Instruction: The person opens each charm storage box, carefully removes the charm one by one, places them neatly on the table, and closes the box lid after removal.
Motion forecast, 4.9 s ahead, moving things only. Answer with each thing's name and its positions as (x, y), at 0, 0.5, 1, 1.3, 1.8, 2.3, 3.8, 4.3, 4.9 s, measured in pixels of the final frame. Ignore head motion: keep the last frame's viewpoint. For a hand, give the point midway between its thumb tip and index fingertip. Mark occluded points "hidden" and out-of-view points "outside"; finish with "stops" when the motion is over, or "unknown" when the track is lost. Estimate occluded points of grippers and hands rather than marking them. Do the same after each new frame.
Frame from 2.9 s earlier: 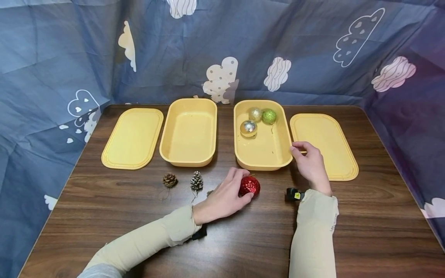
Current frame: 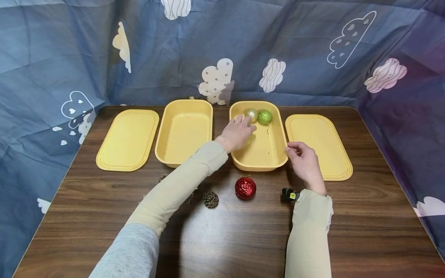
shiny gold ball ornament: hidden hidden (252, 127) (253, 125) (249, 124) (245, 121) (249, 141) (262, 152) (276, 171)
left hand: (258, 133) (258, 132) (263, 129) (262, 128) (257, 125) (252, 123) (258, 143) (268, 154) (281, 172)

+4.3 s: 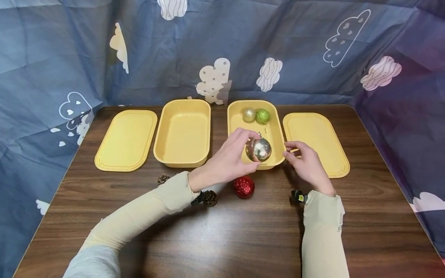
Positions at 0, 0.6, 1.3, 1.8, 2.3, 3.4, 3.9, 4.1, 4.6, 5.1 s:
shiny gold ball ornament: (259, 150) (272, 168) (278, 184) (276, 189) (279, 192) (280, 192) (282, 191) (282, 188) stops
left hand: (265, 152) (279, 170) (285, 185) (284, 191) (284, 195) (287, 195) (287, 192) (287, 190) (271, 162) (238, 142)

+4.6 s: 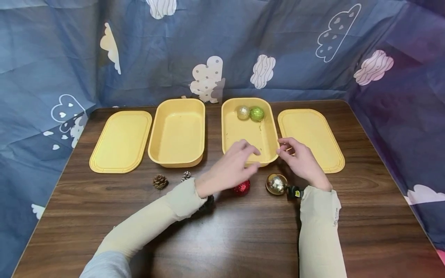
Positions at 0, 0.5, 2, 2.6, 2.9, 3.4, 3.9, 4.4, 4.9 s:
gold glitter ball ornament: (243, 113) (243, 113) (243, 113) (243, 113) (240, 115) (239, 120) (238, 124) stops
left hand: (265, 159) (232, 140) stops
right hand: (285, 145) (285, 145) (273, 116) (249, 117) (246, 118) (247, 119) (246, 119) (243, 126) (241, 124)

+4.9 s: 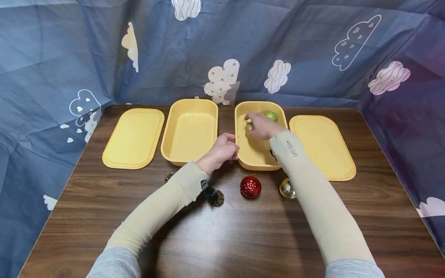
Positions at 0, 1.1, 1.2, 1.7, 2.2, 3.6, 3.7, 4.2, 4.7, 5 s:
gold glitter ball ornament: (250, 127) (270, 125) (273, 125) (296, 125) (316, 137) (324, 177) (324, 179) (323, 188) (322, 192) (321, 192)
right hand: (254, 127) (275, 125) (278, 125) (301, 125) (322, 137) (330, 177) (329, 179) (327, 187) (325, 192) (324, 192)

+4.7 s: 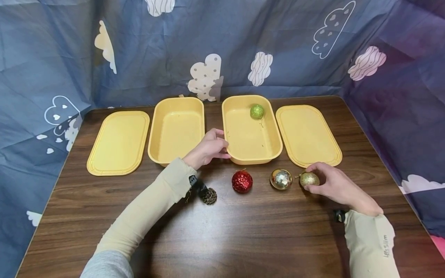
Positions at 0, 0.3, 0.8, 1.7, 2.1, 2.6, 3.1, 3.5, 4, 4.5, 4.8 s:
right hand: (312, 180) (312, 180) (312, 181) (313, 177) (322, 166) (308, 144) (284, 132) (275, 124) (265, 121) (265, 117) (264, 118)

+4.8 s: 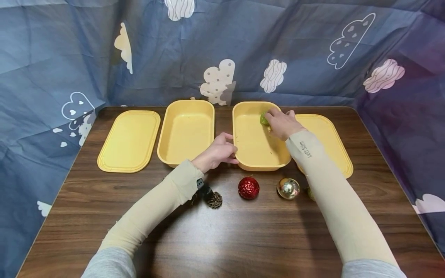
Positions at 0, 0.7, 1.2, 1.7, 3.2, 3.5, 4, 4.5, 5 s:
green glitter ball ornament: (265, 120) (266, 129) (265, 131) (267, 128) (290, 123) (302, 127) (323, 144) (340, 158) (348, 171)
right hand: (274, 124) (272, 128) (270, 131) (270, 128) (295, 123) (305, 127) (326, 143) (344, 157) (352, 169)

